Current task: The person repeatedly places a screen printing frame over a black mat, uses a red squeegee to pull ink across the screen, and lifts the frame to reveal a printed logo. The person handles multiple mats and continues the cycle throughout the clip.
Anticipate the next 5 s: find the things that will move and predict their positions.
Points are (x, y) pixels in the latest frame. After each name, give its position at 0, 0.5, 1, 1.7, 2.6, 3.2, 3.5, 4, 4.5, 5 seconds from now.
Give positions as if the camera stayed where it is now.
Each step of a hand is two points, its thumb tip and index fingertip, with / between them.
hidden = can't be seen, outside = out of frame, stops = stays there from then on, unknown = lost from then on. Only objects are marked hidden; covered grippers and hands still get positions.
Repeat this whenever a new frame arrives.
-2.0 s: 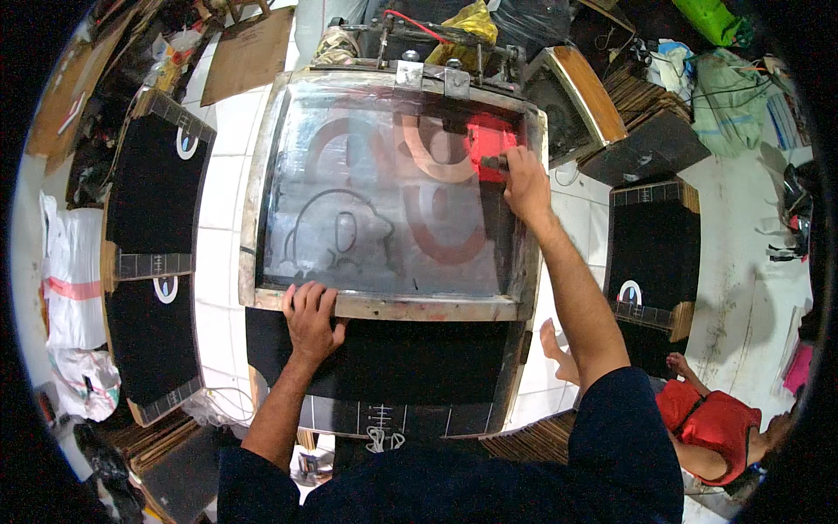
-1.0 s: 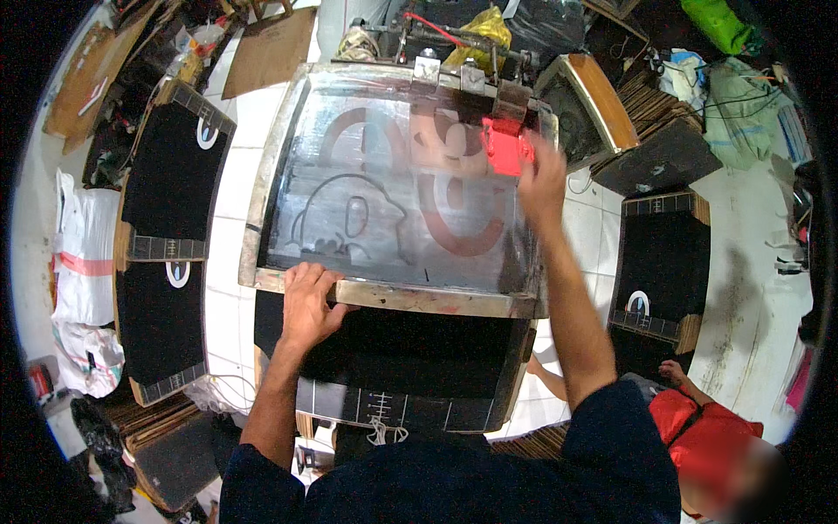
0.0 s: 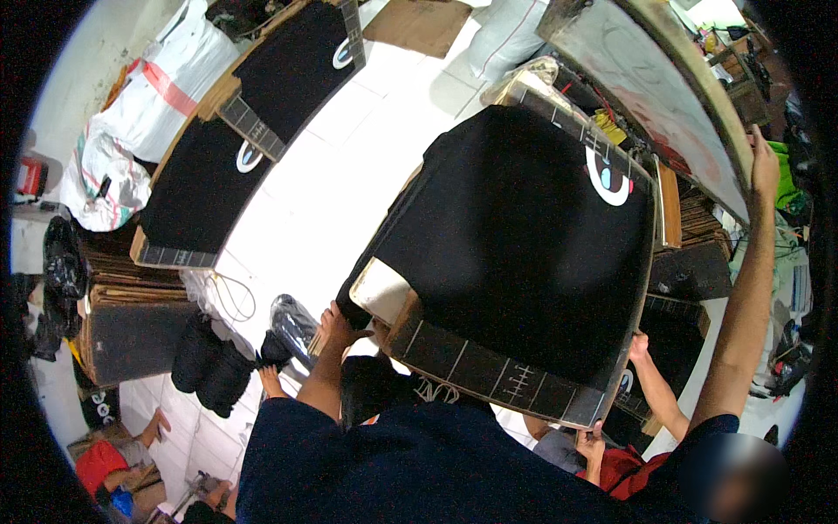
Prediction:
wooden screen printing frame: (661, 98) (663, 95) (660, 97) (667, 100) (671, 97) (646, 94) (656, 104) (652, 86) (668, 115) (551, 189)
black mat with eye logo: hidden (382, 237) (381, 239) (380, 226) (169, 173) (463, 213) (514, 239) (511, 239) (529, 241) (514, 289)
left hand: (369, 334)/(329, 300) (358, 327)/(333, 297) (360, 311)/(328, 295) (312, 295)/(310, 295) unknown
right hand: (753, 128)/(749, 130) (762, 120)/(760, 113) (760, 119)/(758, 110) (767, 148)/(765, 150) (752, 106)/(753, 118) (734, 140)/(731, 141) (741, 146)/(736, 152) (752, 127)/(749, 137) (738, 144)/(731, 144) (587, 245)/(603, 235)

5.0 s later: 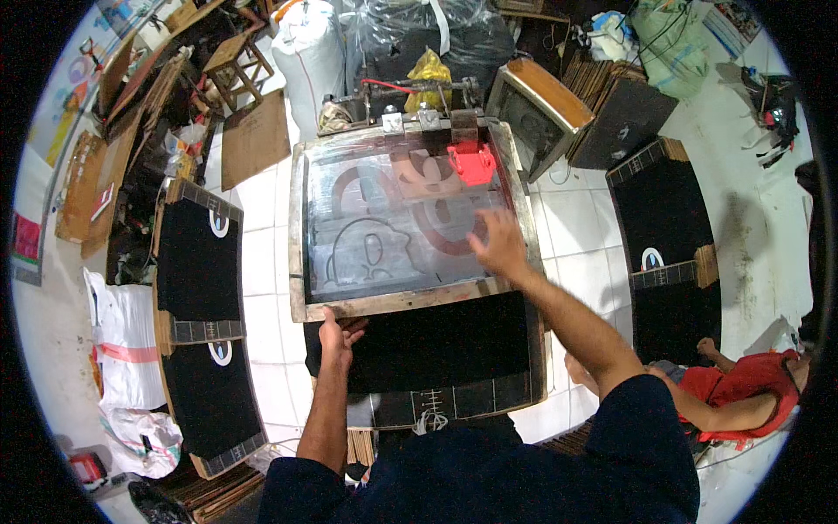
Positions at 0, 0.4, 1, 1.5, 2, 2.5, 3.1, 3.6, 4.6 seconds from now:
wooden screen printing frame: (409, 216) (411, 223) (410, 223) (412, 225) (410, 223) (411, 220) (412, 217) (420, 202) (396, 65)
small squeegee with red ink: (463, 131) (463, 131) (457, 149) (462, 136) (462, 136) (472, 158) (464, 130) (484, 124) (484, 124)
left hand: (320, 302)/(345, 308) (384, 330)/(362, 302) (376, 337)/(360, 308) (375, 336)/(360, 307) (374, 336)/(362, 307) (372, 326)/(363, 307) (369, 324)/(361, 303) (372, 314)/(350, 285) (346, 417)/(341, 415)
right hand: (470, 237)/(478, 214) (466, 136)/(457, 106) (466, 151)/(454, 142) (476, 142)/(465, 124) (480, 141)/(470, 126) (489, 164)/(478, 149) (466, 134)/(458, 115) (475, 268)/(482, 244) outside/(532, 1)

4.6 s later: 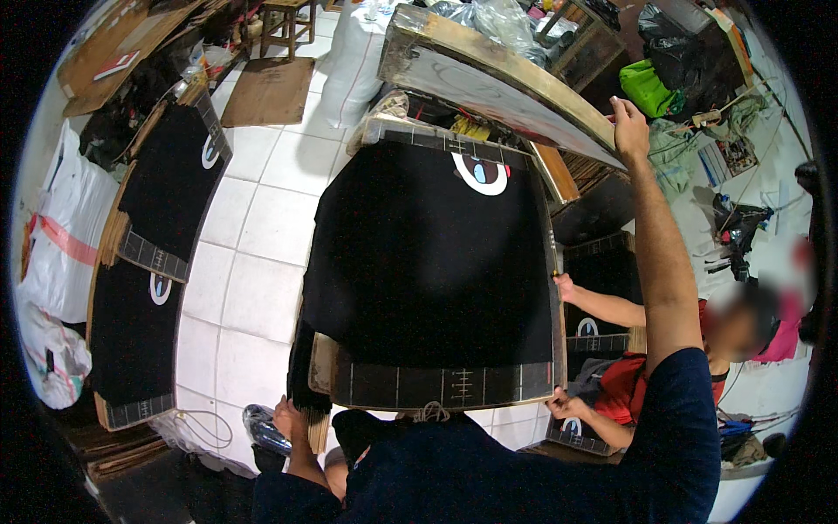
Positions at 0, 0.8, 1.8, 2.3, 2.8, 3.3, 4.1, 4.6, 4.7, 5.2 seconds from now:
wooden screen printing frame: (504, 92) (509, 83) (496, 99) (494, 92) (496, 88) (501, 175) (431, 222) stops
small squeegee with red ink: (592, 161) (592, 161) (592, 161) (592, 161) (592, 161) (592, 161) (507, 166) (514, 176) (513, 186) (513, 189)
black mat with eye logo: (301, 367) (203, 280) (417, 289) (420, 280) (423, 274) (470, 293) stops
left hand: (290, 400)/(283, 396) (56, 368)/(52, 366) (305, 345)/(298, 351) (315, 336)/(293, 341) (314, 326)/(287, 329) (366, 193)/(371, 178) (379, 310)/(376, 274) stops
right hand: (613, 97)/(614, 101) (613, 73)/(612, 75) (609, 95)/(611, 94) (614, 72)/(613, 73) (613, 63)/(614, 69) (558, 192)/(563, 184) (498, 174)/(497, 154) (506, 192)/(505, 179) (508, 206)/(505, 191) (505, 205)/(504, 195)

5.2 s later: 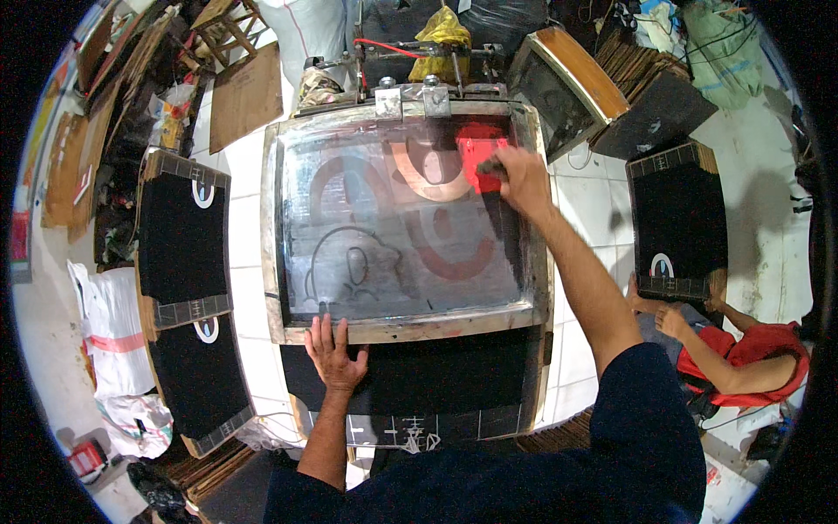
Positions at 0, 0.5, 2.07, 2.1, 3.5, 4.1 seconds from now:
wooden screen printing frame: (407, 223) (404, 222) (351, 72) (356, 64) (382, 23) (323, 70)
black mat with eye logo: hidden hidden (330, 385) (330, 385) (162, 420) (354, 312)
left hand: (359, 347)/(341, 320) (351, 344)/(340, 324) (318, 393)/(315, 389) (332, 404)/(329, 399) unknown
right hand: (502, 173)/(496, 160) (502, 160)/(496, 140) outside/(573, 3) outside outside outside

